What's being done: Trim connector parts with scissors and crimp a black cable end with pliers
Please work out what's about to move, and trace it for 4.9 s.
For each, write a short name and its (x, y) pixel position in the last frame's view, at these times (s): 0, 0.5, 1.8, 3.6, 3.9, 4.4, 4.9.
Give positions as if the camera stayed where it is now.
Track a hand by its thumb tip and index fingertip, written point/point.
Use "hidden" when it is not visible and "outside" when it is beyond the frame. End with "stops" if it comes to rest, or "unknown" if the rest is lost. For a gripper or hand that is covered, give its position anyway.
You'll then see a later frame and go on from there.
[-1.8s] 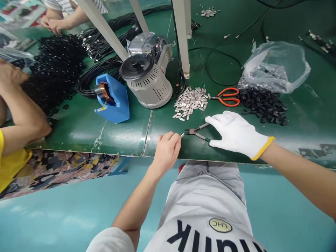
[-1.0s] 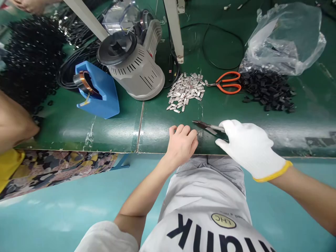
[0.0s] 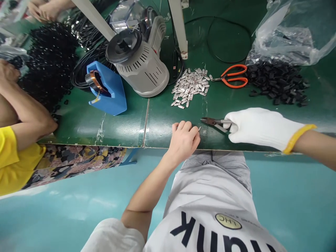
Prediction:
green-handled cutting pliers: (217, 124) (221, 137) (228, 159) (230, 164) (233, 163) (235, 161) (232, 160)
small silver metal connector: (200, 129) hidden (197, 128) (206, 139) (208, 139) stops
left hand: (196, 133)/(195, 138) (207, 135)/(203, 125) (216, 155)/(213, 144) (206, 143)/(207, 142) (208, 142)/(209, 143) stops
right hand: (235, 135)/(237, 131) (235, 153)/(237, 149) (231, 175)/(216, 163) (224, 169)/(226, 163) (225, 170)/(226, 161) (227, 168)/(227, 157) (225, 167)/(226, 163)

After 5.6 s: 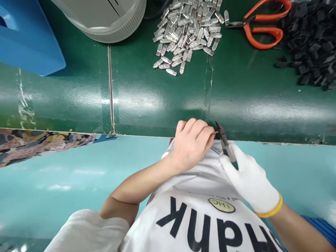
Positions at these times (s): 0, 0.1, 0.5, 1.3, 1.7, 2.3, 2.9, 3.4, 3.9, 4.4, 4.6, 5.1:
green-handled cutting pliers: (227, 145) (233, 149) (225, 144) (232, 145) (237, 142) (230, 141) (234, 143) (230, 143) (223, 145) (224, 146) (226, 146) (230, 148)
small silver metal connector: (216, 132) (219, 132) (219, 132) (220, 132) (221, 132) (222, 131) (219, 132) (224, 133) (220, 133) stops
right hand: (227, 160)/(227, 159) (228, 161)/(227, 157) (225, 158)/(225, 155) (225, 159)/(226, 160) (230, 158)/(232, 164) (225, 156)/(229, 164) (226, 157)/(228, 166) (223, 157)/(225, 164) (223, 158)/(223, 166) (229, 156)/(226, 169) stops

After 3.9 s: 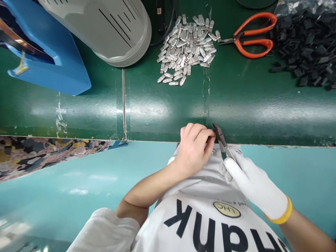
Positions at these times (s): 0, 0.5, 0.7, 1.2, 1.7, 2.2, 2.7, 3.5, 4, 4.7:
green-handled cutting pliers: (224, 148) (225, 149) (227, 149) (231, 151) (228, 151) (231, 148) (230, 149) (243, 155) (238, 148) (228, 143)
right hand: (224, 161)/(226, 169) (229, 158)/(228, 172) (231, 161)/(228, 172) (230, 168)/(229, 173) (228, 167)/(229, 169) (229, 166)/(232, 170) (227, 165)/(230, 169) (226, 165)/(232, 173) (225, 163)/(232, 171) (223, 159)/(235, 172)

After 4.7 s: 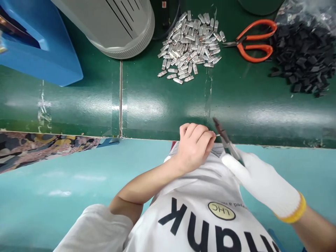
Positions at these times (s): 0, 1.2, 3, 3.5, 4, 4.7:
green-handled cutting pliers: (227, 142) (244, 148) (240, 151) (233, 154) (226, 151) (233, 162)
small silver metal connector: (217, 135) (218, 132) (215, 127) (219, 130) (219, 130) (220, 140)
left hand: (213, 135)/(214, 136) (211, 133)/(213, 133) (213, 129)/(209, 134) (221, 136)/(214, 131) (220, 134)/(215, 130) (221, 141)/(217, 144)
right hand: (223, 157)/(234, 170) (247, 154)/(228, 162) (233, 168)/(224, 153) (233, 173)/(220, 152) (227, 170)/(222, 146) (232, 171)/(234, 148)

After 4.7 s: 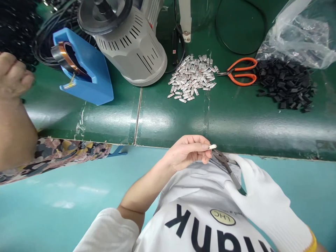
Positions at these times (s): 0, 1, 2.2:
small silver metal connector: (213, 146) (214, 154) (200, 133)
left hand: (212, 147)/(211, 150) (212, 156)/(212, 155) (195, 134)/(197, 134)

